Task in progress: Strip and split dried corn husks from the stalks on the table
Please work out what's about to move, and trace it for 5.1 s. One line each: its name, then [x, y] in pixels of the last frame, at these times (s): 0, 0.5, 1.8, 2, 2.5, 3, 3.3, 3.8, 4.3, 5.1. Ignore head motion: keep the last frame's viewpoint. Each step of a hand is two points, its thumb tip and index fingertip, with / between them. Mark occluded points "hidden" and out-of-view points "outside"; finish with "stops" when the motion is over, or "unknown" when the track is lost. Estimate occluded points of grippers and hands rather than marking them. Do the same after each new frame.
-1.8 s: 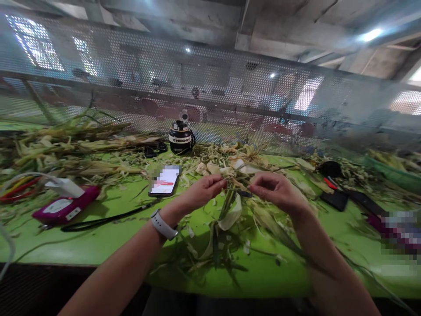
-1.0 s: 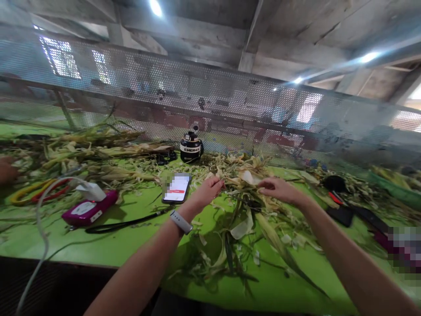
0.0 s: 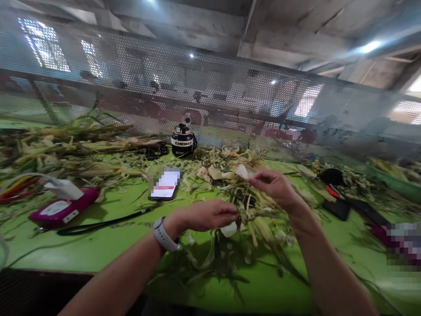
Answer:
corn stalk piece with dried husks: [245, 209] [220, 189] [240, 192] [250, 211] [235, 184] [231, 188] [230, 192] [235, 196] [254, 213] [225, 183]
left hand: [239, 219]/[236, 230] [214, 178]/[213, 184] unknown
right hand: [246, 181]/[249, 186] [225, 195]/[229, 202] [262, 184]/[264, 191] [264, 172]/[263, 177] [247, 173]/[253, 180] [250, 172]/[252, 183] [243, 181]/[243, 191] [246, 181]/[249, 190] [258, 167]/[265, 177] [230, 184]/[238, 190]

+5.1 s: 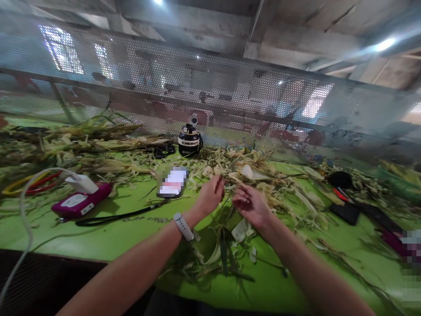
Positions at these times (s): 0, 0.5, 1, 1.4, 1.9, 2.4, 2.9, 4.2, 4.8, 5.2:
corn stalk piece with dried husks: [231, 183] [232, 186] [226, 191] [229, 189] [231, 189] [233, 192] [235, 191] [226, 188] [228, 188] [231, 190]
left hand: [223, 183]/[223, 189] [229, 185]/[227, 192] [224, 182]/[224, 188] [227, 186]/[224, 195] [225, 183]/[224, 193] [231, 191]/[231, 196] [233, 194]/[234, 201] [227, 180]/[225, 187] [230, 185]/[226, 194] [233, 188]/[228, 197]
right hand: [236, 184]/[244, 190] [235, 183]/[237, 195] [227, 193]/[230, 196] [231, 191]/[232, 192] [239, 187]/[240, 189] [235, 191]/[235, 198] [235, 195]/[236, 204] [228, 192]/[226, 197] [232, 188]/[236, 193] [232, 190]/[232, 198]

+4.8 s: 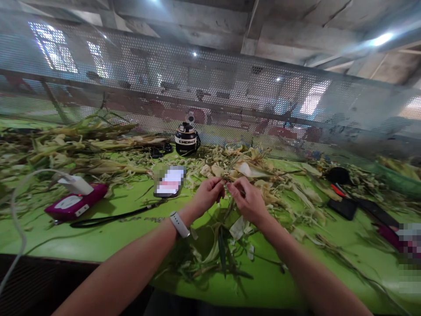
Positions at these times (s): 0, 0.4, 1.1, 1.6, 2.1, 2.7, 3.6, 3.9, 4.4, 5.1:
corn stalk piece with dried husks: [226, 186] [228, 188] [237, 190] [238, 199] [240, 201] [239, 204] [235, 209] stops
left hand: [227, 184]/[223, 193] [230, 186]/[225, 196] [235, 197]/[234, 177] [237, 203]/[236, 202] [241, 208]/[238, 208] [243, 216]/[236, 215] [241, 207]/[235, 212] [240, 207]/[235, 212] [235, 208]/[233, 208] [238, 211]/[237, 205]
right hand: [229, 186]/[233, 192] [229, 188]/[229, 197] [240, 181]/[246, 187] [235, 182]/[240, 190] [236, 182]/[241, 189] [239, 189]/[243, 193] [239, 209]/[241, 212] [242, 209]/[242, 214] [243, 213]/[240, 217] [243, 214]/[236, 207]

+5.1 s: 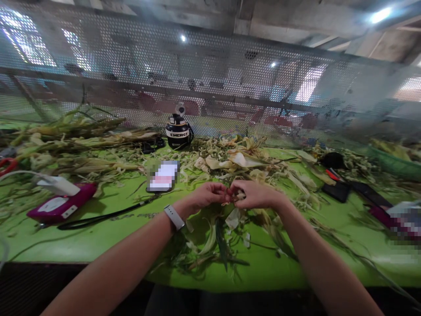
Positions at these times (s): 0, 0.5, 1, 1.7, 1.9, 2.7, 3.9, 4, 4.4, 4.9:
left hand: [233, 202]/[232, 196] [228, 200]/[229, 194] [222, 197]/[225, 197] [223, 194]/[225, 195] [223, 194]/[225, 194] [222, 200]/[225, 197] [219, 198]/[219, 201] [220, 199]/[220, 201] [220, 200]/[222, 200] [218, 199]/[219, 202]
right hand: [239, 204]/[232, 198] [236, 201]/[234, 198] [240, 200]/[234, 198] [236, 198]/[232, 197] [233, 196]/[229, 193] [232, 200]/[228, 196] stops

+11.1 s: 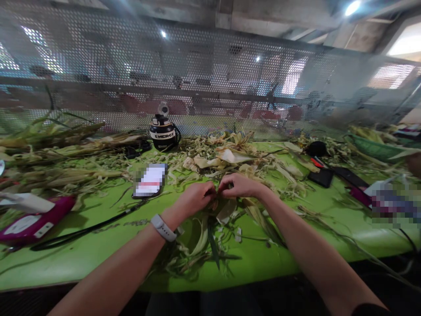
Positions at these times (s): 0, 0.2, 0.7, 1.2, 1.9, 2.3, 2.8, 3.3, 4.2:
corn stalk piece with dried husks: [218, 196] [220, 195] [223, 186] [215, 183] [213, 184] [213, 183] [216, 188] [221, 192] [223, 194]
left hand: [211, 196]/[213, 197] [212, 196]/[214, 198] [216, 184]/[210, 193] [209, 174]/[207, 178] [212, 177]/[203, 186] [212, 177]/[204, 187] [218, 189]/[213, 187] [220, 197]/[221, 200] [221, 197]/[221, 196]
right hand: [225, 195]/[218, 195] [226, 192]/[222, 193] [230, 182]/[228, 182] [219, 175]/[221, 176] [216, 185]/[210, 164] [216, 181]/[210, 170] [217, 179]/[208, 173] [220, 191]/[212, 190] [229, 193]/[220, 187]

